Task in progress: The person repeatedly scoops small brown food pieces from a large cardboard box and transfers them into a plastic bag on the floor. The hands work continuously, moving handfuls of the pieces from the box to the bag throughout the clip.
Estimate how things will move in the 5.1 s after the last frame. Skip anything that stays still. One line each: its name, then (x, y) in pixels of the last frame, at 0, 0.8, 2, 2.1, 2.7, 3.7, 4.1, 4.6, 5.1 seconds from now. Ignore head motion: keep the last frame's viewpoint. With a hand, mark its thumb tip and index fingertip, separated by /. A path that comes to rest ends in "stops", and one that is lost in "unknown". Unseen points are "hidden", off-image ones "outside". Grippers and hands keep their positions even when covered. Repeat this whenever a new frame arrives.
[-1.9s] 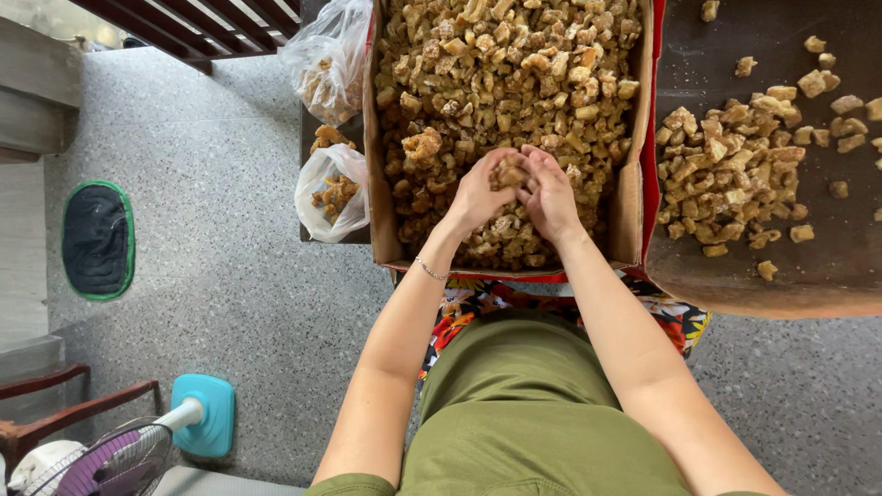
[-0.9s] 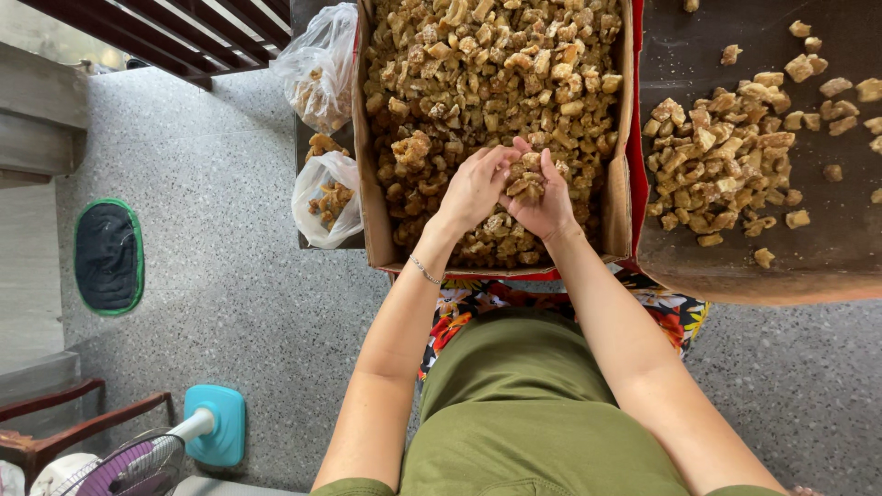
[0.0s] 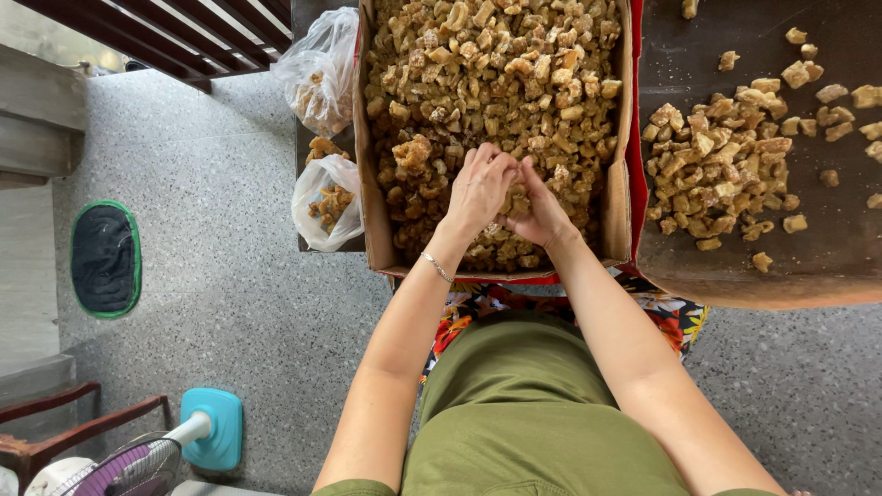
handful of brown food pieces: (517, 201) (541, 177) (534, 181) (534, 180) (530, 185) (616, 148) hidden hidden hidden
small brown food piece: hidden hidden (415, 182) (409, 185) (314, 219) hidden hidden hidden hidden
left hand: (512, 171)/(510, 164) (469, 164)/(474, 157) (417, 196)/(405, 171) (412, 197)/(399, 173) (323, 224)/(306, 215) (522, 196)/(506, 146) (509, 207)/(501, 170) (507, 180)/(505, 158) (536, 144)/(532, 121)
right hand: (532, 159)/(502, 172) (575, 149)/(546, 147) (569, 149)/(538, 148) (568, 150)/(538, 148) (562, 153)/(534, 151) (658, 121)/(637, 119) (758, 108)/(808, 85) (558, 149)/(550, 142) (564, 143)/(527, 146)

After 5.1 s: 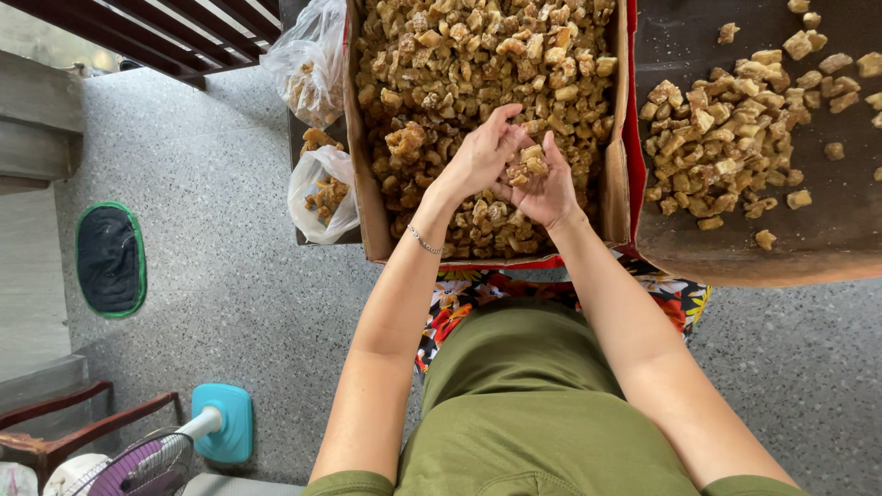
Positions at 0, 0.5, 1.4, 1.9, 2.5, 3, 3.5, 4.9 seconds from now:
handful of brown food pieces: (526, 167) (520, 164) (525, 164) (536, 164) (749, 118) hidden hidden hidden
left hand: (522, 130)/(518, 108) (481, 126)/(507, 125) (499, 140)/(493, 115) (517, 148)/(519, 118) (546, 245)/(559, 177) (535, 218)/(563, 187) (481, 150)/(466, 133) (478, 106)/(495, 124)
right hand: (552, 129)/(516, 133) (558, 132)/(517, 133) (556, 133)/(513, 131) (567, 132)/(524, 133) (755, 87)/(776, 80) (645, 106)/(653, 90) (555, 137)/(545, 130) (559, 136)/(527, 130)

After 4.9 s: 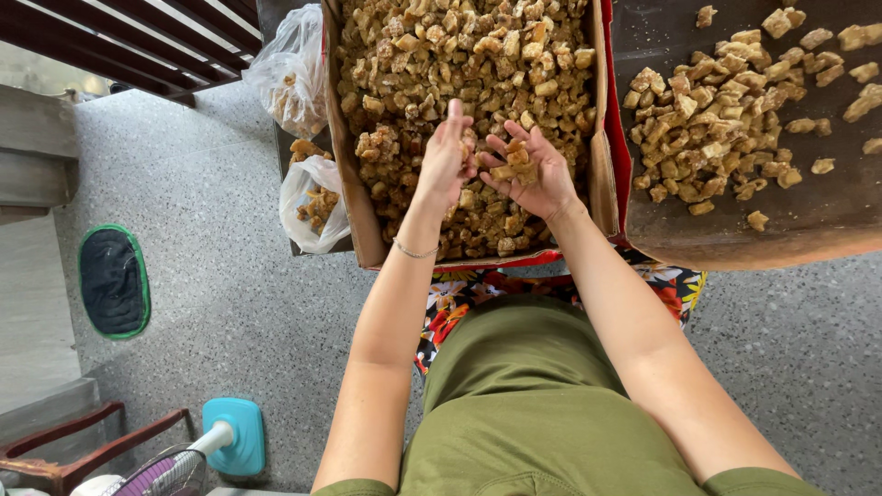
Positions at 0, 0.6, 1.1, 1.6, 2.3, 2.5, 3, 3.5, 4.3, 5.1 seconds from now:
handful of brown food pieces: (515, 164) (511, 166) (542, 155) (534, 156) (554, 154) (548, 156) (529, 159) (724, 109) hidden hidden
left hand: (455, 104)/(475, 121) (484, 115)/(499, 104) (468, 139)/(464, 121) (455, 152)/(459, 139) (478, 151)/(485, 133) (484, 154)/(480, 147) (512, 154)/(514, 138) (537, 148)/(532, 102) (485, 171)/(477, 132) (517, 168)/(506, 144)
right hand: (539, 129)/(508, 125) (533, 134)/(502, 132) (546, 131)/(537, 118) (560, 120)/(535, 127) (575, 119)/(558, 121) (571, 123)/(550, 126) (558, 121)/(520, 125) (783, 76)/(753, 68) (556, 120)/(552, 111) (549, 127)/(509, 134)

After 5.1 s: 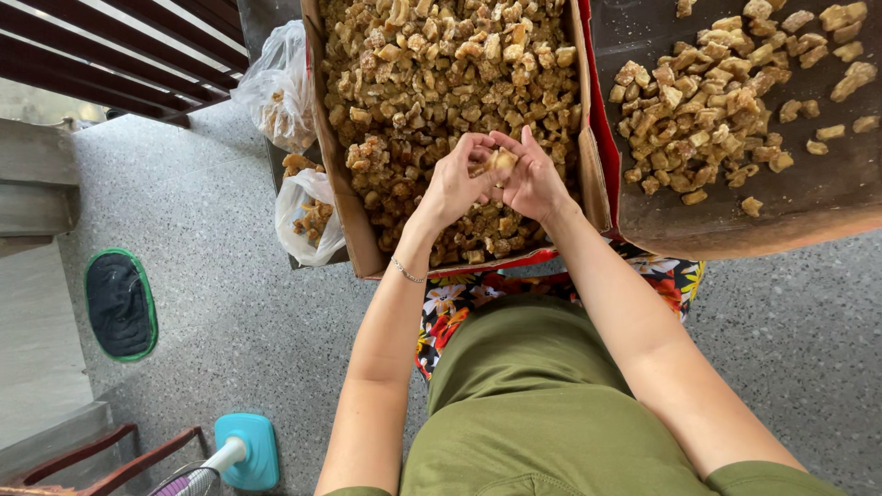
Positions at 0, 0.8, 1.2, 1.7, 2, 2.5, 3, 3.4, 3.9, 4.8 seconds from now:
handful of brown food pieces: (499, 167) (511, 171) (511, 171) (497, 179) (492, 181) (487, 179) (495, 174) (492, 176) (484, 188) (422, 203)
left hand: (501, 172)/(489, 148) (465, 139)/(486, 129) (493, 168)/(488, 143) (476, 168)/(480, 150) (473, 176)/(475, 145) (471, 170)/(461, 151) (452, 164)/(462, 156) (461, 162)/(471, 154) (474, 183)/(463, 160) (383, 191)/(389, 171)
right hand: (531, 129)/(492, 138) (524, 130)/(492, 139) (517, 140)/(508, 142) (494, 152)/(481, 152) (487, 162)/(481, 154) (476, 173)/(477, 162) (493, 159)/(488, 152) (490, 157)/(483, 144) (482, 166)/(473, 170) (440, 159)/(403, 176)

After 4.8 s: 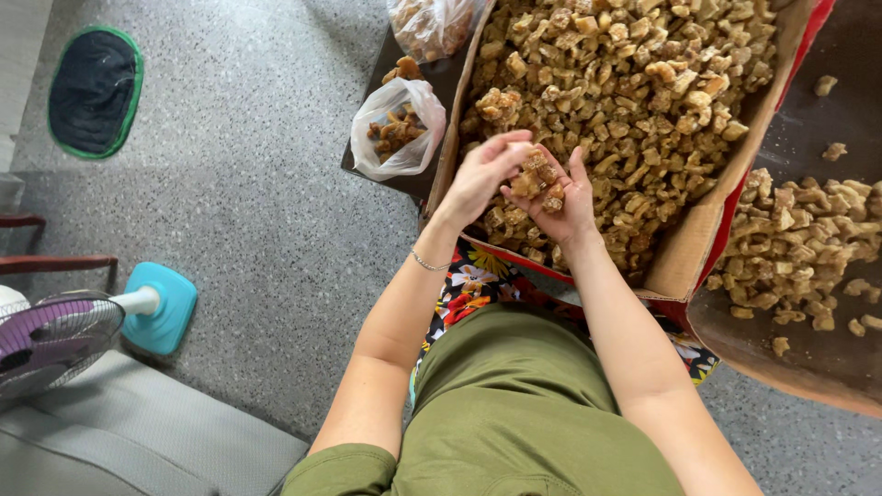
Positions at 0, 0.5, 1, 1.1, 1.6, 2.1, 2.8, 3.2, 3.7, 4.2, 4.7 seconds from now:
handful of brown food pieces: (537, 179) (560, 178) (851, 255) hidden hidden hidden hidden hidden hidden hidden hidden
handful of brown food pieces: hidden hidden hidden hidden (557, 181) (568, 192) (569, 195) (562, 205) (572, 189) stops
left hand: (521, 147)/(531, 133) (495, 158)/(495, 143) (565, 233)/(568, 173) (568, 239)/(570, 182) (553, 193)/(564, 168) (587, 153)/(581, 148) (544, 157)/(546, 141) (552, 163)/(544, 159) (533, 152)/(543, 155) (571, 211)/(578, 185) (577, 247)/(599, 243)
right hand: (584, 149)/(535, 146) (581, 142)/(561, 146) outside outside (618, 165)/(602, 158) (613, 162)/(567, 150) (591, 164)/(573, 154) (563, 174)/(559, 166) (596, 170)/(581, 147) (620, 168)/(581, 147) (638, 170)/(584, 146)

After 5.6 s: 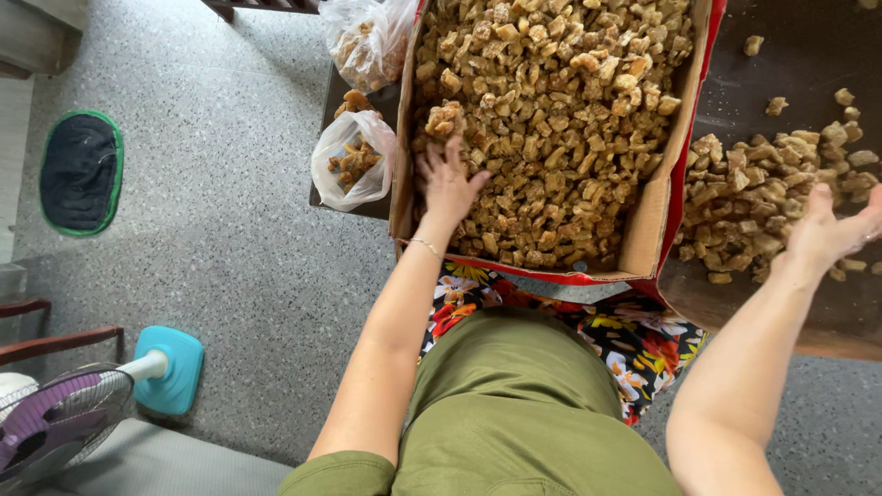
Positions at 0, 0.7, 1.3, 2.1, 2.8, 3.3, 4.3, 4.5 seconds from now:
handful of brown food pieces: hidden (529, 169) (544, 179) (540, 189) (543, 195) (555, 183) (560, 191) (572, 181)
left hand: (487, 171)/(463, 135) (526, 193)/(536, 155) (530, 148)/(539, 147) (533, 156)/(532, 152) (531, 169)/(533, 160) (520, 158)/(526, 150) (575, 189)/(578, 177) (573, 183)/(582, 161)
right hand: (834, 192)/(867, 181) (565, 151)/(540, 147) (597, 151)/(552, 138) (552, 159)/(534, 154) (548, 168)/(543, 164) (586, 154)/(557, 144) (593, 159)/(558, 159) (600, 159)/(557, 145)

